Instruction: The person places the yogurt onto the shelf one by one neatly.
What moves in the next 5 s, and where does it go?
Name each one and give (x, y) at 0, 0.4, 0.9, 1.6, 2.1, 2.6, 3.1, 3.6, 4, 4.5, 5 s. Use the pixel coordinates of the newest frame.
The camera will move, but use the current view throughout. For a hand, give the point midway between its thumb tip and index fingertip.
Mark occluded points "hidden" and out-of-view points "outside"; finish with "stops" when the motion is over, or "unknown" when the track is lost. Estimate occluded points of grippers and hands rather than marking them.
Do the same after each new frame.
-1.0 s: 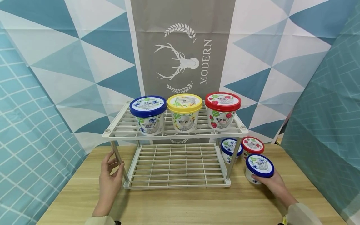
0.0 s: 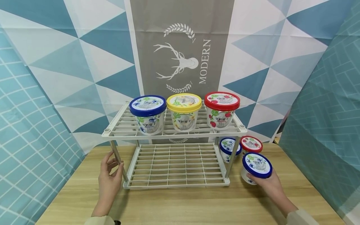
blue-lidded yogurt tub: (256, 169) (255, 174) (253, 179) (249, 183) (240, 183) (231, 182) (224, 181) (219, 178) (215, 176) (208, 175) (201, 173)
right hand: (256, 169) (255, 174) (252, 180) (250, 184) (240, 186) (230, 185) (222, 183) (217, 179) (212, 177) (205, 176) (198, 175)

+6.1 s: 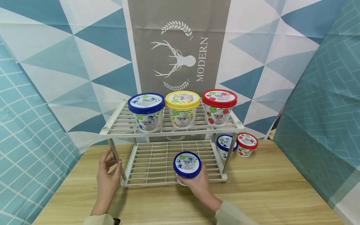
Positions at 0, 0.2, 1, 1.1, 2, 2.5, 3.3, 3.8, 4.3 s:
blue-lidded yogurt tub: (187, 168) (185, 168) (179, 166) (178, 165) (172, 165) (171, 165) (168, 164) (165, 163) (163, 163)
right hand: (183, 170) (181, 170) (175, 167) (174, 167) (167, 166) (166, 166) (163, 165) (161, 164) (158, 164)

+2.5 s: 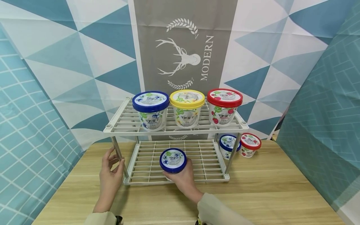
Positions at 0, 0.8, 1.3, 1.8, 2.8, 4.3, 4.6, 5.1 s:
blue-lidded yogurt tub: (173, 164) (170, 163) (168, 162) (165, 162) (160, 161) stops
right hand: (169, 165) (165, 164) (163, 163) (161, 163) (155, 162) (160, 167) (169, 167) (185, 164)

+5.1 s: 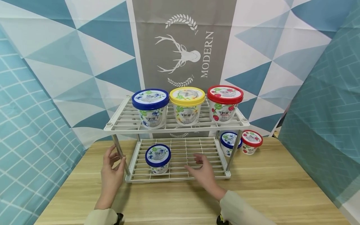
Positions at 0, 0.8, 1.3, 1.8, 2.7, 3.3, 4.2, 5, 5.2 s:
right hand: (186, 162) (214, 164) (237, 162) (242, 160) (239, 151) (238, 150) (231, 150) (230, 145) (230, 144)

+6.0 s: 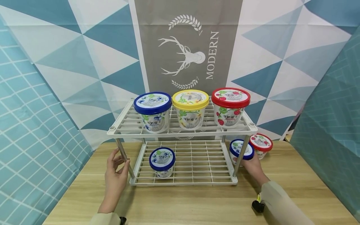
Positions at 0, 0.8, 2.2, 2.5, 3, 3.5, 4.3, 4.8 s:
blue-lidded yogurt tub: (241, 153) (254, 160) (266, 169) (264, 171) (261, 174) (258, 178) (247, 182) (235, 182)
right hand: (240, 153) (254, 161) (268, 170) (266, 172) (263, 176) (259, 181) (246, 185) (234, 185)

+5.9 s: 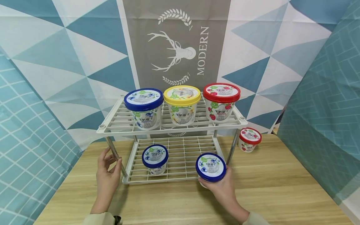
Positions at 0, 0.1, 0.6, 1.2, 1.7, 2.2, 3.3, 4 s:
blue-lidded yogurt tub: (210, 171) (210, 170) (204, 167) (197, 164) (194, 163) (191, 163) (186, 161) (183, 160)
right hand: (209, 173) (208, 173) (202, 170) (195, 167) (191, 165) (187, 165) (183, 162) (180, 161)

